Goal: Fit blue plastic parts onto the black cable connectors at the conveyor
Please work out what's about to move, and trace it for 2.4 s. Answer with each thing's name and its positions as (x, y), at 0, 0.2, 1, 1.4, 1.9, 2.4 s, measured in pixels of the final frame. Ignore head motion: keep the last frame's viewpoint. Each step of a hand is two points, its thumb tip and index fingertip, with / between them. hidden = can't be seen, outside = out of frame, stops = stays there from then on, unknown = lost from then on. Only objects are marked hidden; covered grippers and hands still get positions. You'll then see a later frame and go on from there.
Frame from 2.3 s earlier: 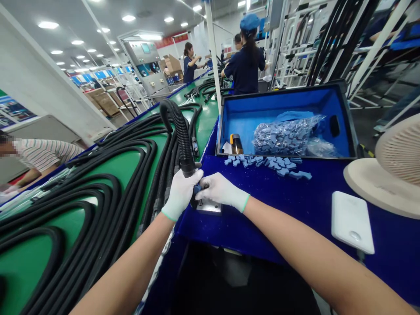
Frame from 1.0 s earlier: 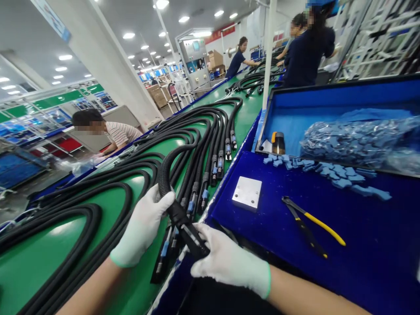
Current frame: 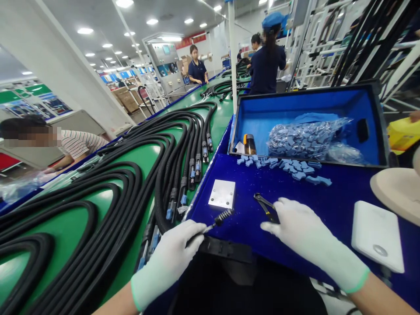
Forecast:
yellow and black handled pliers: (269, 210) (264, 208) (238, 211) (236, 212) (241, 212) (251, 198)
black corrugated cable with connector: (159, 206) (162, 201) (173, 177) (173, 180) (175, 181) (176, 175)
left hand: (203, 235)/(209, 233) (210, 221)/(219, 215) (221, 200)/(224, 195) (222, 203)/(225, 200) (231, 191)/(236, 185) (231, 187)/(228, 180)
right hand: (261, 225)/(270, 220) (277, 220)/(277, 220) (242, 228)/(225, 213) (251, 224)/(237, 223) (242, 220)/(240, 213) (266, 219)/(256, 201)

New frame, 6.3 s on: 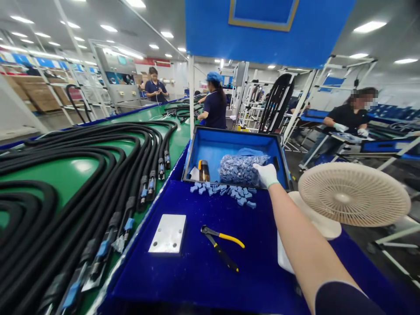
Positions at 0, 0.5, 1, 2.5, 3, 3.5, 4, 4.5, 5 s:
clear bag of blue plastic parts: hidden hidden (241, 162) (264, 179) (254, 174) (250, 177) (249, 180) (250, 182) (251, 186)

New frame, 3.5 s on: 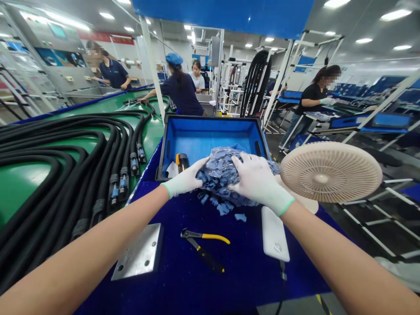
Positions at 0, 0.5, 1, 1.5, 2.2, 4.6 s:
clear bag of blue plastic parts: (226, 172) (226, 176) (226, 178) (227, 181) (231, 177) (236, 185)
left hand: (202, 182)/(210, 157) (199, 185)/(207, 163) (183, 194)/(200, 176) (196, 185)/(205, 160) (194, 192)/(206, 170) unknown
right hand: (229, 185)/(233, 158) (238, 184)/(237, 157) (232, 195)/(229, 171) (235, 196)/(235, 168) (243, 190)/(233, 167) outside

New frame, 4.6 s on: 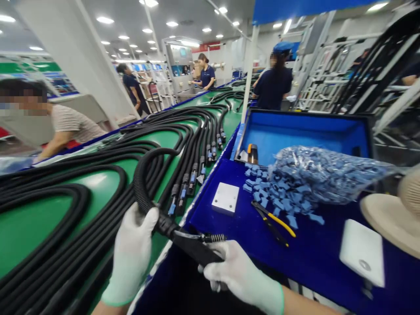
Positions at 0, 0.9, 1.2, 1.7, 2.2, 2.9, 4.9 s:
yellow and black handled pliers: (272, 220) (265, 217) (246, 223) (244, 225) (243, 224) (263, 228) (263, 228)
black corrugated cable with connector: (140, 179) (172, 190) (179, 189) (181, 188) (184, 189) (186, 189) (218, 126)
left hand: (156, 209)/(149, 199) (225, 213)/(225, 205) (229, 210)/(229, 202) (230, 207)/(233, 199) (239, 203)/(240, 198) (247, 225)/(258, 219) (228, 170)/(225, 166)
right hand: (208, 277)/(197, 264) (271, 229)/(266, 226) (249, 241)/(241, 239) (261, 242)/(249, 238) (249, 232)/(248, 231) (256, 238)/(254, 222) (240, 196)/(237, 192)

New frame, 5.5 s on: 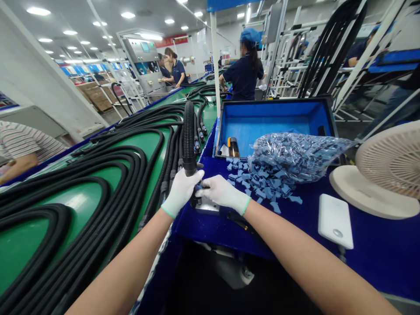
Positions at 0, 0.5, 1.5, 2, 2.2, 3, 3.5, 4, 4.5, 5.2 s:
yellow and black handled pliers: (241, 224) (241, 224) (241, 224) (245, 221) (244, 221) (237, 220) (229, 219) (226, 221) (224, 219) (254, 218)
black corrugated cable with connector: (189, 127) (138, 171) hidden hidden hidden hidden hidden hidden hidden hidden
black corrugated cable with connector: hidden hidden (98, 189) (151, 201) (150, 195) (150, 189) (153, 190) (148, 188) (148, 199) (146, 205)
small blue plastic clip: (198, 186) (133, 230) hidden hidden hidden hidden hidden hidden hidden hidden
left hand: (204, 171)/(202, 167) (142, 199)/(143, 196) (122, 220)/(118, 206) (197, 225)/(202, 218) (199, 214)/(203, 205) (203, 202)/(205, 194) (206, 207)/(211, 204) (208, 204)/(214, 197) (217, 204)/(224, 195) (217, 219)/(228, 209)
right hand: (198, 193)/(209, 196) (201, 198)/(203, 199) (170, 292)/(160, 265) (251, 238)/(253, 230) (261, 233)/(258, 231) unknown

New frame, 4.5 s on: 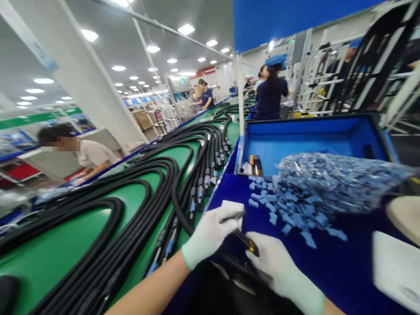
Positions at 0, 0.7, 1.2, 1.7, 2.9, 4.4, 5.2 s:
yellow and black handled pliers: (247, 242) (279, 246) (279, 246) (279, 246) (279, 246) (279, 246) (266, 237)
black corrugated cable with connector: (178, 210) (176, 215) (162, 240) (181, 220) (208, 153) hidden hidden
left hand: (239, 224)/(247, 216) (240, 241)/(251, 232) (252, 267)/(268, 249) (227, 242)/(236, 249) (226, 188)/(224, 185) unknown
right hand: (252, 253)/(247, 248) (254, 259)/(250, 246) (259, 278)/(249, 226) (256, 266)/(252, 236) (239, 217)/(238, 217) (183, 294)/(181, 250) (277, 261)/(278, 256)

